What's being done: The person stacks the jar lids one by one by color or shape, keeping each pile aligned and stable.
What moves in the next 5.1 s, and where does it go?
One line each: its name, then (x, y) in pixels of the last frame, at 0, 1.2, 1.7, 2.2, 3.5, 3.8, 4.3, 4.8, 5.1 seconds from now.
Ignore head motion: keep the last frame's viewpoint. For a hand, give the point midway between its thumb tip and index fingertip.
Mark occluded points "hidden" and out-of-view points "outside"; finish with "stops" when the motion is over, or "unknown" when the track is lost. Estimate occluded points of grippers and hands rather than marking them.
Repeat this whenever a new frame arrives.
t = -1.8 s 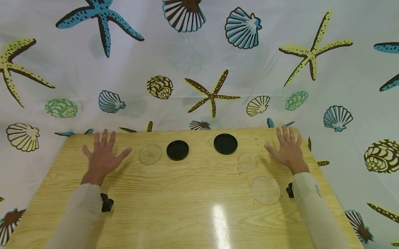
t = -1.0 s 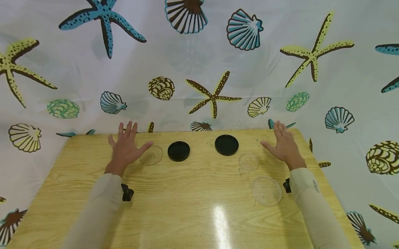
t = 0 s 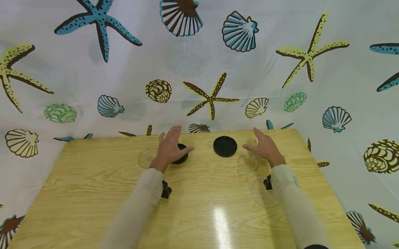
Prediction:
larger black lid: (225, 146) (225, 146) (225, 147) (225, 147) (218, 141) (212, 142) (203, 148) (193, 158) (187, 165)
left hand: (179, 135) (203, 144) (206, 144) (206, 144) (198, 138) (192, 140) (183, 146) (174, 156) (168, 163)
right hand: (233, 135) (219, 144) (219, 145) unknown

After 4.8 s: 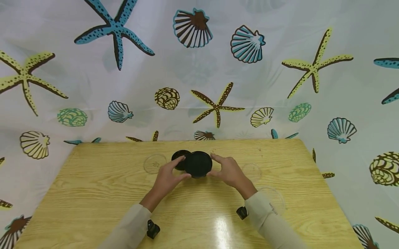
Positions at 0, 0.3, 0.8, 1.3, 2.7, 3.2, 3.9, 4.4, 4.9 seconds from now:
larger black lid: (198, 164) (192, 171) (187, 181) (182, 191) (183, 196) stops
left hand: (179, 162) (174, 168) (169, 177) (165, 185) (162, 181) (164, 165) (165, 156) (168, 156) (169, 156)
right hand: (198, 160) (192, 166) (187, 175) (182, 183) (188, 177) (189, 165) (185, 157) (182, 158) (180, 157)

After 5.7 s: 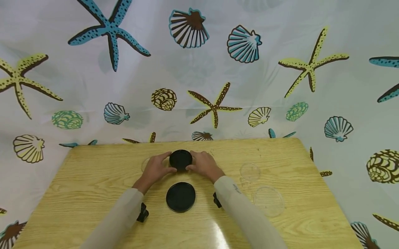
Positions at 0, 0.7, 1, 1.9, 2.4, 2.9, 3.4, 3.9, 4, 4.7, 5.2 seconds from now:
smaller black lid: (181, 160) (180, 167) (180, 172) (180, 191) (181, 196) stops
left hand: (167, 157) (165, 165) (165, 169) (165, 185) (166, 190) (166, 191) (167, 187) (180, 182) (184, 180) (214, 177) (230, 180)
right hand: (179, 156) (179, 162) (179, 167) (179, 183) (179, 187) (180, 188) (187, 183) (203, 174) (207, 173) (246, 172) (259, 179)

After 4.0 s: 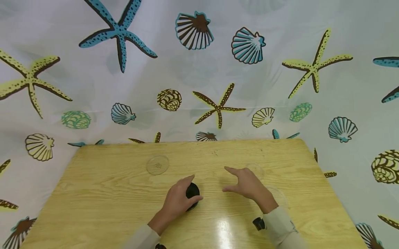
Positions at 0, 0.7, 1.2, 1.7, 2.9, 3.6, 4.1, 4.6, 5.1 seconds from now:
large clear lid: (278, 199) (278, 199) (278, 199) (278, 199) (273, 201) (269, 197) (260, 193) (248, 186) (233, 183)
left hand: (189, 179) (218, 176) (234, 180) (243, 188) (245, 191) (243, 187) (234, 183) (223, 177) (211, 176)
right hand: (210, 173) (249, 172) (263, 179) (269, 189) (264, 194) (261, 189) (253, 186) (242, 180) (230, 177)

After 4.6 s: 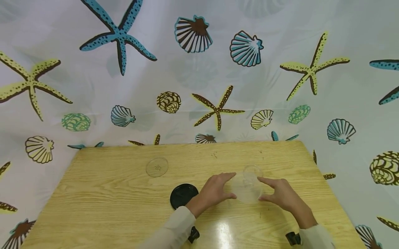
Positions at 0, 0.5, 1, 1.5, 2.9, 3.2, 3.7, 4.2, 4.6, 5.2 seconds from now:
large clear lid: (247, 187) (233, 185) (221, 189) (216, 192) stops
left hand: (223, 179) (210, 178) (201, 181) (197, 185) (176, 170) (160, 165) unknown
right hand: (242, 181) (229, 179) (219, 182) (215, 187) (208, 170) (199, 164) (185, 156) (170, 158) (162, 162) (160, 169)

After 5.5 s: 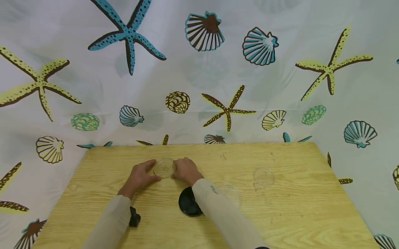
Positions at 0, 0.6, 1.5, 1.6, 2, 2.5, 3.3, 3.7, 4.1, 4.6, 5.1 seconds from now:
medium clear lid: (165, 168) (165, 166) (173, 160) (174, 160) (179, 160) (189, 163) (207, 170) (213, 175) (220, 183) (225, 194) (227, 197)
left hand: (153, 163) (154, 162) (159, 156) (160, 156) (165, 157) (174, 159) (190, 166) (196, 170) (202, 177) (206, 184) (208, 188)
right hand: (166, 168) (167, 162) (173, 155) (174, 154) (178, 155) (187, 158) (204, 164) (209, 169) (215, 176) (219, 184) (220, 188)

